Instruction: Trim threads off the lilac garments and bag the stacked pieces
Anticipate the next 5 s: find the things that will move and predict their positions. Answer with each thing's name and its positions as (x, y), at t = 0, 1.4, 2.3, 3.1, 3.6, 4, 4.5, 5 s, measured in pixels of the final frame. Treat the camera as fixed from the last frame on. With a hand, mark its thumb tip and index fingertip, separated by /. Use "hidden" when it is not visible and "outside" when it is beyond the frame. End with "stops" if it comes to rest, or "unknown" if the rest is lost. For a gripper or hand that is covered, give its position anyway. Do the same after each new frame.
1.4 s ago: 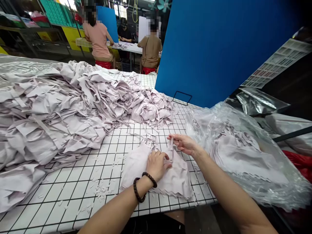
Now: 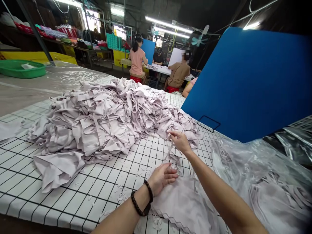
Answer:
lilac camisole with scalloped hem: (185, 203) (183, 202) (183, 203) (185, 190) stops
lilac camisole with scalloped hem: (167, 127) (167, 127) (167, 127) (167, 130) (178, 145) (179, 146) (175, 139) (180, 134)
left hand: (169, 163)/(171, 164) (173, 183)/(169, 177) (173, 181)/(168, 179) (174, 174)/(168, 167) (178, 155)/(170, 148) (176, 147)/(171, 149) (168, 120)/(165, 124) (160, 115)/(160, 116)
right hand: (170, 135)/(167, 134) (173, 173)/(176, 178) (175, 177)/(177, 181) (169, 129)/(168, 127) (190, 149)/(189, 147) (197, 146)/(188, 137) (199, 133)/(197, 135) (212, 126)/(213, 130)

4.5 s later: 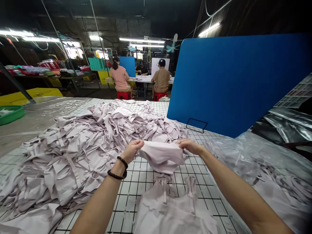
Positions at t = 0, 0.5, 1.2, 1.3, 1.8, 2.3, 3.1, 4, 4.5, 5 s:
lilac camisole with scalloped hem: (162, 155) (165, 150) (166, 140) (167, 136) (167, 144) (164, 156) (167, 153) (175, 151) (185, 151) (194, 194)
left hand: (145, 142)/(145, 145) (136, 138)/(137, 139) (137, 126)/(131, 130) (137, 125)/(131, 128) (142, 134)/(133, 133) (136, 136)/(139, 128) (165, 152)/(155, 140) (146, 134)/(147, 137) (155, 130)/(153, 133) (155, 175)/(155, 177)
right hand: (180, 147)/(179, 149) (189, 137)/(193, 141) (195, 126)/(198, 128) (196, 122)/(199, 125) (195, 130)/(198, 128) (192, 155)/(189, 146) (162, 122)/(170, 124) (197, 145)/(202, 145) (216, 149)/(215, 150) unknown

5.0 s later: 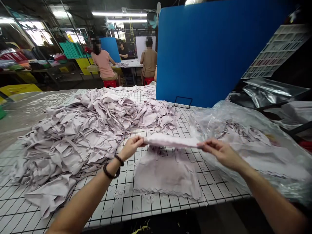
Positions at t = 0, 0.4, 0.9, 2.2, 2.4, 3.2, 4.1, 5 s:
lilac camisole with scalloped hem: (171, 142) (169, 171) (167, 174) (161, 165) (163, 164) (168, 167) (168, 171) (167, 170)
left hand: (145, 139)/(145, 141) (138, 173)/(141, 171) (137, 185)/(143, 181) (177, 163)/(178, 157) (172, 149)/(167, 140) (181, 156)/(182, 162) (177, 164)/(175, 162) (177, 163)/(176, 165)

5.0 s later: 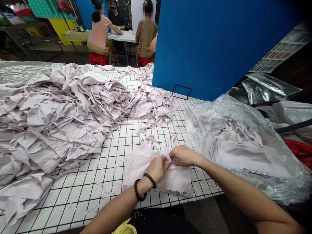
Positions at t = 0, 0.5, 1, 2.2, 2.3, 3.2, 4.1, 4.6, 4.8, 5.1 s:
lilac camisole with scalloped hem: (160, 171) (160, 173) (157, 172) (158, 173) (159, 174) (159, 174) (162, 171) (154, 167) stops
lilac camisole with scalloped hem: hidden hidden hidden hidden hidden hidden hidden (82, 140) (97, 133) (121, 131)
left hand: (171, 162)/(169, 163) (166, 162)/(163, 160) (150, 155)/(154, 150) (145, 149)/(150, 149) (148, 151)/(151, 153) (148, 158)/(145, 157) (148, 159)/(146, 159) (122, 160)/(124, 159) (88, 154)/(84, 146) (106, 151)/(106, 147)
right hand: (174, 161)/(174, 161) (164, 136)/(161, 135) (140, 139)/(146, 138) (149, 140)/(144, 138) (151, 142)/(144, 139) (148, 155)/(147, 158) (149, 151)/(147, 153) (91, 144)/(98, 143) (116, 127)/(118, 127) (141, 123)/(143, 124)

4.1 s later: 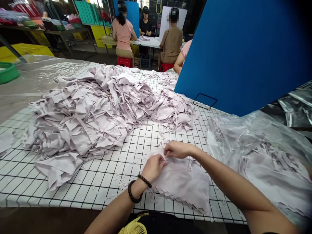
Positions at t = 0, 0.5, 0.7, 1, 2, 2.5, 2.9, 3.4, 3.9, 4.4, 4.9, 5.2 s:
lilac camisole with scalloped hem: (178, 178) (170, 171) stops
lilac camisole with scalloped hem: hidden (112, 132) (126, 128) (145, 130) (139, 129) (137, 123) (152, 118) (184, 119) (169, 120) (144, 100) (150, 119) (139, 121)
left hand: (166, 162)/(164, 162) (146, 157)/(147, 157) (116, 145)/(114, 137) (129, 146)/(130, 142) (132, 118)/(142, 118) (118, 116)/(130, 118) (149, 96)/(154, 102) (192, 80)/(192, 91) (184, 89)/(174, 94) (126, 13)/(125, 43) (124, 103)/(122, 102) (76, 80)/(83, 81)
right hand: (169, 155)/(166, 156) (118, 137)/(123, 137) (143, 125)/(145, 126) (166, 125)/(167, 127) (152, 120)/(149, 124) (154, 118)/(153, 119) (162, 104)/(158, 109) (196, 75)/(188, 79) (183, 96)/(182, 88) (167, 133)/(160, 131) (185, 102)/(174, 105) (174, 120)/(182, 124)

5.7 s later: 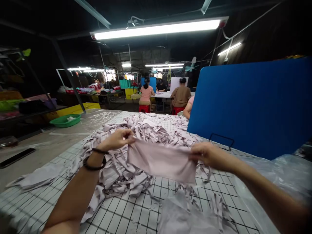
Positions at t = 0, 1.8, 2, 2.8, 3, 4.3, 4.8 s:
lilac camisole with scalloped hem: (162, 161) outside hidden outside outside (217, 144) (213, 186)
left hand: (135, 146)/(131, 144) (130, 178)/(125, 162) (174, 227)/(162, 202) (244, 184)/(234, 185) (228, 177)/(220, 180) (186, 134)/(182, 136) (181, 171)/(179, 172)

